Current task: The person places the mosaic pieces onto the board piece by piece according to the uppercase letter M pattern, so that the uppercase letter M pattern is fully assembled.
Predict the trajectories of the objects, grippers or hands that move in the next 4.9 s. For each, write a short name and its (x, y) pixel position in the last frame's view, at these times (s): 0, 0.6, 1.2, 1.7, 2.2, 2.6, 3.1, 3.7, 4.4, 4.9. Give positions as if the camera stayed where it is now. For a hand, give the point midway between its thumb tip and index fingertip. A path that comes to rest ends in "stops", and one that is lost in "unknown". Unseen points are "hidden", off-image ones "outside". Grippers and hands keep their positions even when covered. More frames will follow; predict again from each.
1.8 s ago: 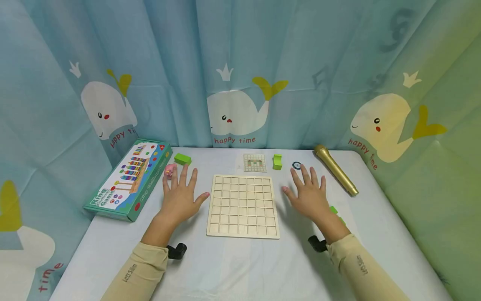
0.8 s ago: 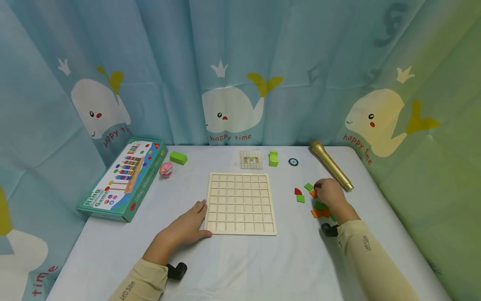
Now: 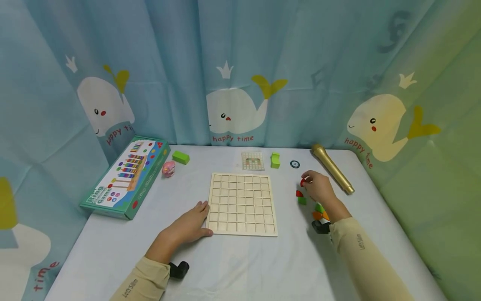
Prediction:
red quarter-circle mosaic piece: (304, 182) (279, 183) (256, 184) (241, 188) (231, 189) (225, 192) stops
right hand: (312, 181) (289, 181) (267, 182) (251, 185) (242, 187) (236, 189) (234, 191) (240, 188) (273, 179) (298, 180)

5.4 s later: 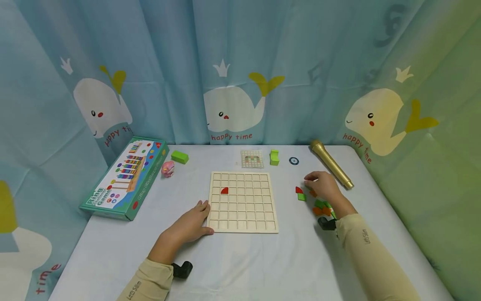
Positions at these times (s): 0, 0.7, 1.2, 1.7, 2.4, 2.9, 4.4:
green square mosaic piece: (309, 186) (309, 185) (308, 184) (298, 182) (275, 179) (257, 182) (232, 190)
right hand: (314, 181) (320, 185) (318, 184) (309, 181) (284, 177) (267, 179) (241, 188)

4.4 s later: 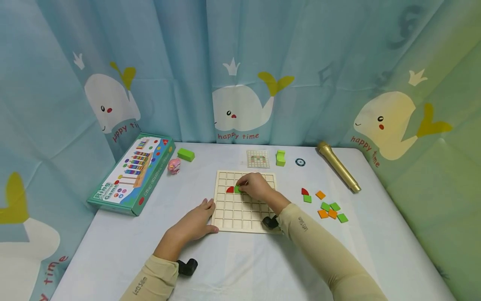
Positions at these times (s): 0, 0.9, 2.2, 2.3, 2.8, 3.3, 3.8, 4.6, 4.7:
orange square mosaic piece: (320, 195) (320, 195) (320, 195) (320, 195) (320, 195) (320, 194) (317, 191) (294, 185) (291, 185)
right hand: (247, 188) (252, 187) (308, 185) (312, 186) (326, 191) (330, 195) (326, 191) (304, 185) (301, 184)

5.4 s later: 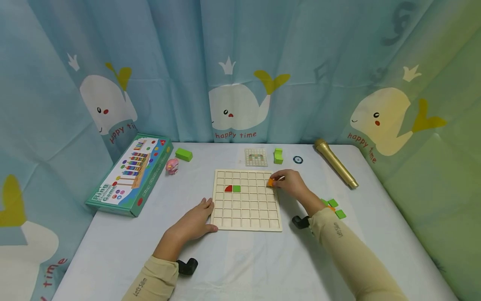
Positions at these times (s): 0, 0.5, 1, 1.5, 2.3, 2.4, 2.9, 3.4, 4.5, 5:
orange square mosaic piece: (271, 183) (262, 183) (254, 183) (248, 185) (244, 189) stops
right hand: (281, 181) (272, 182) (264, 182) (257, 184) (253, 188) (253, 188) (259, 186) (275, 187) (308, 191) (313, 195)

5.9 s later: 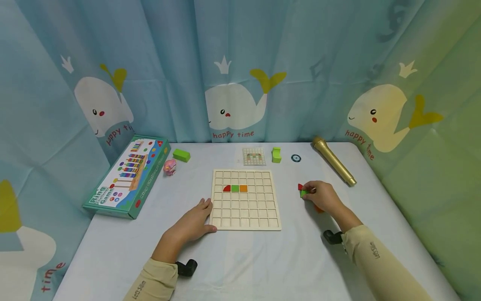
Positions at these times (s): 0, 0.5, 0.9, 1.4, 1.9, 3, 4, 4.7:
green square mosaic piece: (304, 193) (296, 192) (287, 190) (276, 189) (267, 188) (252, 189) stops
right hand: (312, 194) (307, 190) (299, 187) (288, 186) (277, 184) (262, 186) (261, 186) (277, 184)

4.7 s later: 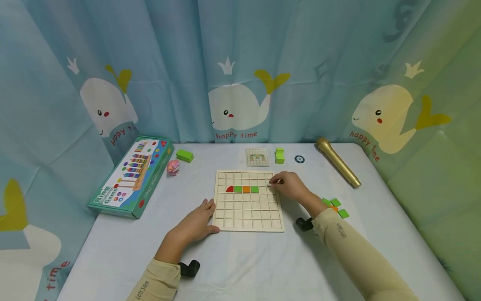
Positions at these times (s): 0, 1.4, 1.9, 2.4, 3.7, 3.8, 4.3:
red quarter-circle mosaic piece: hidden (304, 188) (304, 190) (301, 189) (277, 186) (276, 186) (268, 187)
right hand: (280, 185) (312, 188) (312, 188) (311, 188) (287, 185) (285, 184) (278, 185)

